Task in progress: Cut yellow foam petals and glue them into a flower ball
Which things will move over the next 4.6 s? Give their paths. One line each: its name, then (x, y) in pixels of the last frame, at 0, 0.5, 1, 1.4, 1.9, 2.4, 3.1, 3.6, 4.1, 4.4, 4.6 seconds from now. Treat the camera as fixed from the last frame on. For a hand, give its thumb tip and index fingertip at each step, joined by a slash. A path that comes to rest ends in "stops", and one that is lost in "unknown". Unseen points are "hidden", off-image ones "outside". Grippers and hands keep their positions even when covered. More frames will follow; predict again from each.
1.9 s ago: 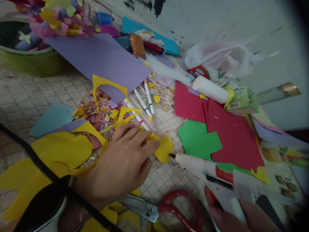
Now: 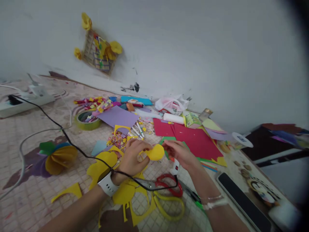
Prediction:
folded yellow foam petal: (155, 153) (158, 154) (165, 147) (162, 151) (164, 154) (162, 152) (147, 146) (120, 192) outside outside outside
left hand: (146, 156)/(152, 150) (149, 158)/(155, 152) (159, 158)/(153, 142) (154, 154)/(148, 144) (154, 153)/(147, 145) (151, 151)/(146, 143) (138, 139)/(139, 136) (113, 187)/(112, 178) outside outside outside
right hand: (164, 140)/(163, 146) (164, 146)/(167, 150) (175, 146)/(178, 154) (173, 154)/(174, 163) (176, 158)/(176, 168) (173, 159)/(172, 168) (161, 181)/(159, 183) (133, 185)/(129, 179) (125, 197)/(124, 200) (121, 214)/(121, 216) (120, 217)/(120, 219)

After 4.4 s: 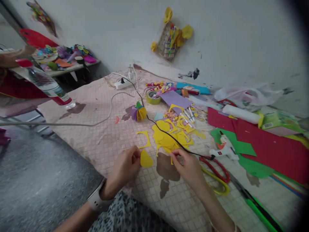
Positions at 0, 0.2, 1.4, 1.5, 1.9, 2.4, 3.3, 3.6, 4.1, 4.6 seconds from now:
folded yellow foam petal: (146, 159) (146, 160) (146, 160) (146, 160) (145, 159) (145, 159) (140, 158) (139, 157) (142, 157) (144, 157)
round yellow foam petal: hidden hidden (167, 152) (167, 152) (165, 153) (157, 155) (148, 159) (147, 158) (163, 151) (161, 157)
left hand: (140, 159)/(140, 159) (139, 160)/(141, 160) (139, 174)/(146, 167) (140, 174)/(147, 167) (139, 175)/(148, 166) (134, 176)/(143, 166) (135, 162)/(140, 159) (134, 161)/(139, 158) (136, 160)/(136, 156) (137, 156)/(138, 149)
right hand: (172, 155)/(171, 157) (171, 156)/(170, 158) (171, 157)/(171, 159) (172, 157)/(171, 158) (169, 158)/(170, 160) (159, 154)/(163, 158) (150, 165)/(150, 167) (147, 161)/(150, 158) (160, 150)/(161, 148) (160, 155)/(162, 154)

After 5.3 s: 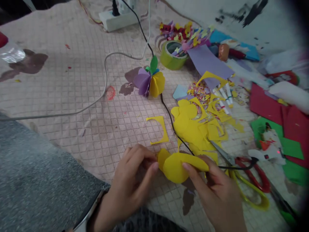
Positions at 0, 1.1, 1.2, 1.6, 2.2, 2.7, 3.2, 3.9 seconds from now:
round yellow foam petal: (182, 166) (177, 163) (180, 166) (189, 170) (189, 168) (173, 160) stops
left hand: (156, 164)/(158, 164) (160, 171)/(157, 160) (160, 171)/(158, 159) (152, 166)/(160, 157) (166, 179)/(160, 161) (172, 179)/(160, 149) (167, 171)/(160, 150) (165, 169)/(159, 151)
right hand: (187, 163)/(186, 161) (181, 159)/(180, 158) (184, 163)/(182, 160) (191, 166)/(190, 160) (191, 163)/(190, 158) (178, 155)/(179, 156) (178, 156)/(178, 157) (178, 156)/(179, 160)

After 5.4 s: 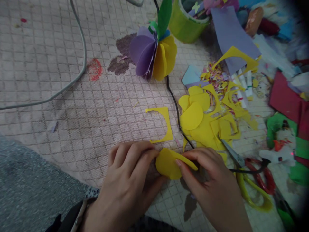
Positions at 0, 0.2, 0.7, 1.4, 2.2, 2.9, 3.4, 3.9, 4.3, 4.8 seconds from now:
folded yellow foam petal: hidden hidden (162, 165) (161, 164) (182, 196) outside hidden hidden hidden hidden
round yellow foam petal: (172, 163) (173, 163) (172, 162) (171, 166) (184, 189) outside hidden hidden hidden hidden
left hand: (161, 169)/(160, 154) (161, 170)/(160, 155) (162, 168)/(162, 157) (170, 181)/(163, 158) (177, 200)/(181, 188) outside unknown
right hand: (180, 160)/(179, 161) (180, 160)/(180, 160) (181, 162)/(177, 160) (177, 166)/(176, 161) (192, 192)/(200, 194) unknown

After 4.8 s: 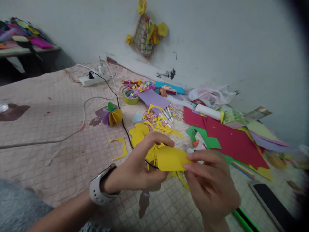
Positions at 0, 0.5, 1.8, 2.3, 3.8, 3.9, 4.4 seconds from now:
folded yellow foam petal: (172, 159) (172, 150) (176, 149) (164, 148) (154, 145) (154, 146) (136, 161)
round yellow foam petal: (173, 159) (173, 149) (178, 150) (166, 148) (164, 146) (167, 145) (166, 145)
left hand: (168, 171)/(175, 147) (170, 154)/(162, 152) (150, 144)/(150, 148) (154, 143)/(157, 129) (160, 154)/(164, 132) (159, 150)/(164, 132) (157, 142)/(161, 132)
right hand: (189, 166)/(184, 168) (185, 157)/(180, 160) (186, 149)/(188, 150) (169, 153)/(167, 156) (171, 151)/(171, 153) (176, 149)/(176, 151) (173, 147)/(174, 149)

